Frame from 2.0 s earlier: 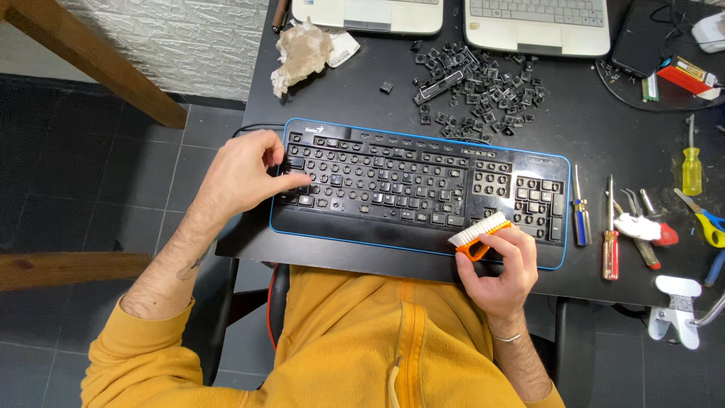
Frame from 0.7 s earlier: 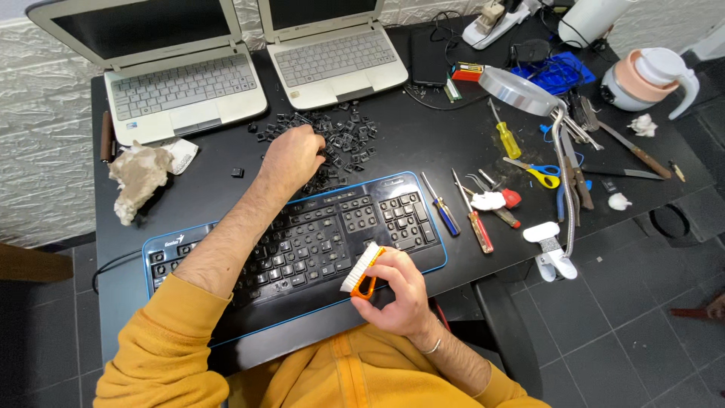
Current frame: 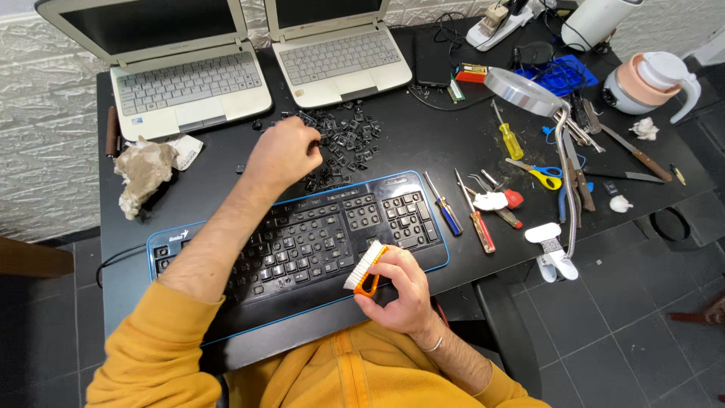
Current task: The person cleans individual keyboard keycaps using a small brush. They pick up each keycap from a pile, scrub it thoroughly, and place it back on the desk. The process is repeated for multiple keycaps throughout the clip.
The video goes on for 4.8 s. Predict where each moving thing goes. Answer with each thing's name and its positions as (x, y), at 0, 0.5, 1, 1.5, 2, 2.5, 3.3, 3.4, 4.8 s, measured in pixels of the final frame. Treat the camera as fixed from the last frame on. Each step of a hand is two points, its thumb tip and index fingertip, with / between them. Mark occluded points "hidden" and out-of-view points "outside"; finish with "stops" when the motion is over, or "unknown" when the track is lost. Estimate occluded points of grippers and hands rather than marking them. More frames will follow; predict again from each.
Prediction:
orange brush with white bristles: (367, 267) (364, 269) (353, 264) (307, 283) (320, 282) (326, 264) (314, 293) (317, 280) (321, 287)
small black keycap: hidden (257, 202) (276, 225) (302, 257) (308, 274) (305, 270) (303, 264) (303, 270) (307, 269)
left hand: (311, 147)/(315, 142) (248, 201)/(251, 187) (273, 231)/(279, 213) (297, 256)/(301, 243) (307, 274)/(311, 263) (305, 273)/(308, 262) (300, 268)/(303, 258) (302, 274)/(305, 264) (305, 274)/(306, 263)
right hand: (358, 291)/(371, 269) (351, 294)/(367, 270) (343, 290)/(358, 265) (299, 314)/(314, 284) (310, 315)/(326, 303) (315, 290)/(330, 292) (308, 318)/(322, 309) (308, 308)/(322, 301) (314, 314)/(331, 307)

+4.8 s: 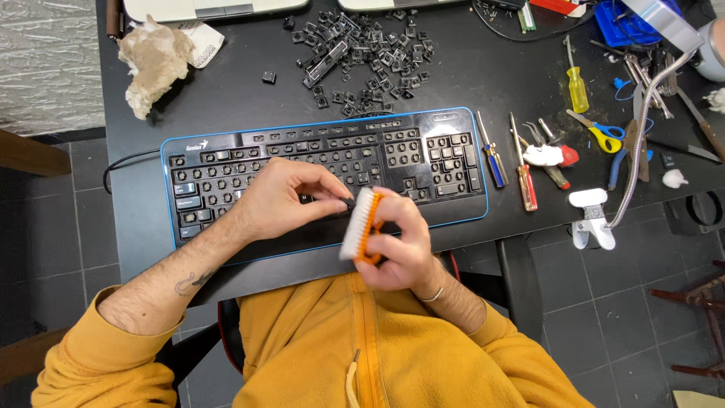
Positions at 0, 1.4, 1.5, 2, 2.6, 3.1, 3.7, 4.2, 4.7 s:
orange brush with white bristles: (362, 226) (382, 198) (379, 200) (371, 202) (367, 215) (375, 197) (374, 205) (362, 225) (375, 206)
small black keycap: (349, 204) (337, 192) (337, 187) (334, 180) (357, 210) (349, 210) (349, 202) (345, 194) (335, 190)
left hand: (346, 209)/(348, 197) (333, 196)/(348, 183) (332, 195)/(343, 179) (337, 189)/(341, 162) (352, 208)/(358, 199) (348, 211)/(351, 206) (342, 205)/(345, 195) (341, 200)/(344, 188) (335, 196)/(346, 172)
right hand: (354, 252)/(370, 248) (371, 221)/(386, 223) (369, 221)/(383, 224) (359, 226)/(373, 227) (352, 245)/(368, 241) (360, 224)/(376, 229) (362, 227)/(378, 228) (353, 253)/(371, 252) (364, 227)/(380, 233)

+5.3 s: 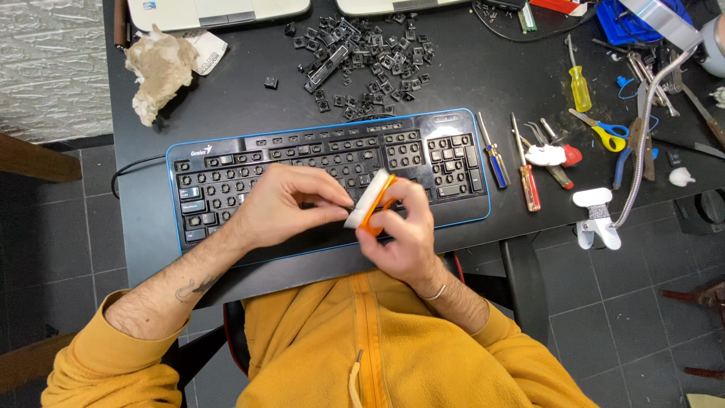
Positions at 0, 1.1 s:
right hand: (358, 230)/(373, 231) (374, 219)/(390, 226)

